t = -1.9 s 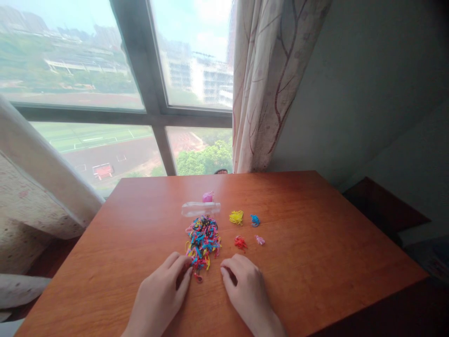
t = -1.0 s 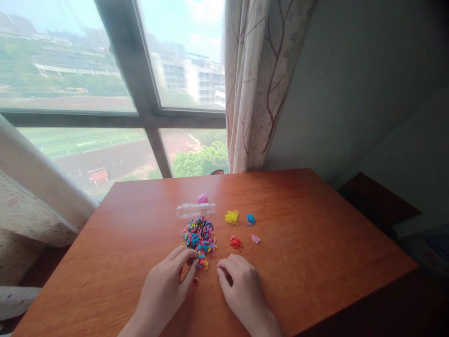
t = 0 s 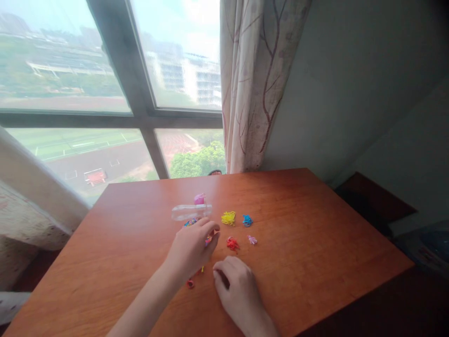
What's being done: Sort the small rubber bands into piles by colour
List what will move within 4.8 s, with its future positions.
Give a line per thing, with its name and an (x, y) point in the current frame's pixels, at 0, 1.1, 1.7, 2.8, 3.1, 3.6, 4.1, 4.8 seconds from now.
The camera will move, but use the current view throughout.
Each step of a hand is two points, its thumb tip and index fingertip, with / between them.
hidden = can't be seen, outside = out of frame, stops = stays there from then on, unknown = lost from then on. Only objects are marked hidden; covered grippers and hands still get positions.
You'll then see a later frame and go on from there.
yellow rubber band: hidden hidden (202, 267) (202, 267) (202, 267) (205, 266) (229, 218) hidden
left hand: (215, 233)/(217, 235) (181, 274)/(188, 272) (181, 275)/(187, 274) (182, 274)/(188, 275) (181, 276)/(187, 275) (181, 277)/(188, 277) (181, 276)/(187, 277) (197, 269)/(201, 270)
right hand: (220, 273)/(215, 278) (205, 269)/(200, 272) (210, 269)/(207, 275) (226, 261)/(221, 262) (211, 271)/(202, 268) (213, 266)/(210, 272) (235, 218)/(232, 221) (222, 267)/(216, 271)

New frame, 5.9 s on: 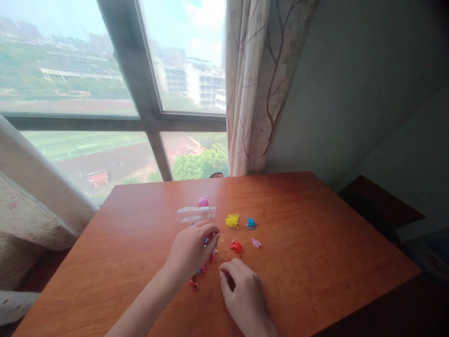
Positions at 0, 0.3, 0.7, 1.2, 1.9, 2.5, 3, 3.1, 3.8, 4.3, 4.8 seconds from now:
yellow rubber band: (221, 239) (231, 217) hidden hidden hidden hidden hidden hidden hidden hidden hidden
red rubber band: (193, 283) (193, 283) (193, 283) (193, 283) (196, 283) (216, 274) (238, 249) (237, 250) hidden hidden hidden
left hand: (216, 236)/(218, 238) (232, 216)/(231, 222) (228, 213)/(228, 213) (190, 264)/(194, 264) (184, 279)/(191, 278) (186, 280)/(192, 278) (186, 279)/(192, 280) (187, 280)/(192, 280) (186, 282)/(191, 282) (186, 280)/(191, 281) (186, 278)/(189, 278)
right hand: (227, 274)/(221, 278) (227, 274)/(219, 277) (227, 275)/(220, 278) (216, 283)/(212, 288) (206, 289)/(199, 293) (219, 275)/(216, 283) (243, 248)/(240, 253) (243, 249)/(240, 255) (206, 292)/(201, 293) stops

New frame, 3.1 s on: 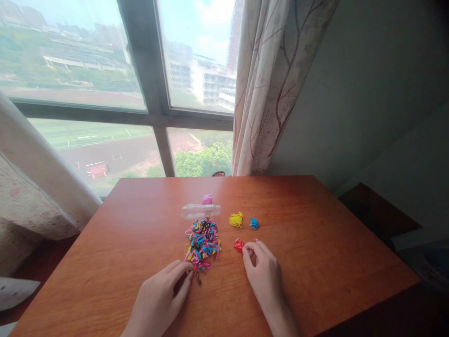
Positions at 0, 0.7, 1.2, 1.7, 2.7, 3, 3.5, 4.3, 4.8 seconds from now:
black rubber band: (199, 279) (199, 279) (199, 278) (199, 278) (259, 242) (272, 236) stops
right hand: (247, 247)/(244, 254) (209, 288)/(204, 289) (207, 286)/(202, 288) (209, 285)/(204, 290) (264, 248)/(260, 254) (277, 240)/(274, 245) (280, 240)/(277, 242) (205, 275)/(203, 274) (221, 270)/(213, 272)

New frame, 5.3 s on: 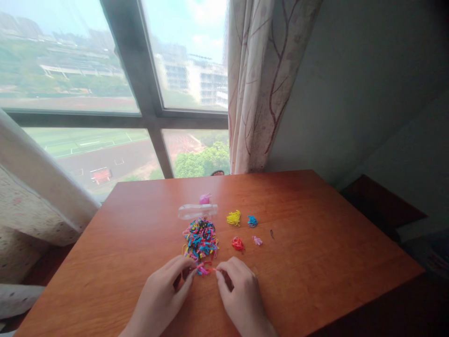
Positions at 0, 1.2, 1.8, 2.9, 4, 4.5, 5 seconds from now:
red rubber band: (212, 269) (239, 247) (241, 244) hidden hidden hidden hidden
left hand: (195, 271)/(197, 274) (190, 270)/(194, 270) (185, 269)/(190, 269) (187, 271)/(193, 271) (184, 271)/(190, 272) (183, 272)/(187, 274) (192, 273)/(196, 276)
right hand: (221, 273)/(217, 279) (243, 252)/(239, 255) (245, 247)/(242, 248) (260, 245)/(260, 240) (211, 273)/(207, 277) (204, 275)/(199, 280) (206, 270)/(204, 276)

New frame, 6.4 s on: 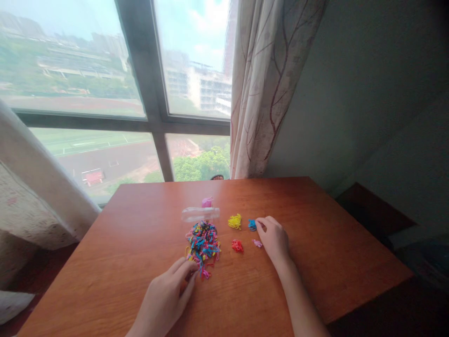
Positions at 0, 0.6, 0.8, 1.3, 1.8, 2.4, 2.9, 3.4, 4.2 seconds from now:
blue rubber band: (200, 267) (239, 236) (252, 222) hidden hidden hidden hidden hidden hidden
red rubber band: hidden hidden hidden hidden hidden (207, 273) (225, 263) (244, 247) hidden
left hand: (194, 274)/(199, 275) (232, 239)/(236, 243) (250, 224)/(248, 222) (246, 222)/(244, 221) (193, 265)/(197, 266) (192, 279)/(199, 278) stops
right hand: (259, 221)/(255, 224) (237, 267)/(230, 273) (237, 267)/(231, 271) (238, 268)/(230, 272) (229, 273)/(224, 279) (213, 274)/(209, 279) (228, 264)/(224, 270) (249, 246)/(245, 251) (229, 264)/(223, 268)

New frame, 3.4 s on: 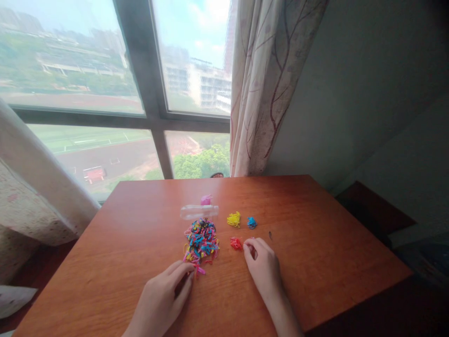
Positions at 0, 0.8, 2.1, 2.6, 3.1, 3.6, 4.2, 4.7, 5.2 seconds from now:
red rubber band: hidden hidden (215, 259) (240, 244) hidden hidden hidden hidden hidden
red rubber band: hidden hidden hidden hidden (225, 252) (237, 241) hidden hidden hidden
left hand: (190, 276)/(197, 274) (191, 276)/(197, 275) (191, 275)/(195, 275) (191, 274)/(195, 275) (217, 254)/(218, 259) (233, 240)/(234, 243) (181, 258)/(181, 253) (182, 263)/(186, 264) (184, 268)/(191, 267)
right hand: (247, 244)/(244, 249) (227, 261)/(221, 266) (219, 264)/(215, 269) (245, 244)/(241, 247) (241, 263)/(236, 268) (242, 264)/(235, 269) (237, 267)/(231, 271) (222, 254)/(216, 253) (214, 253)/(209, 254)

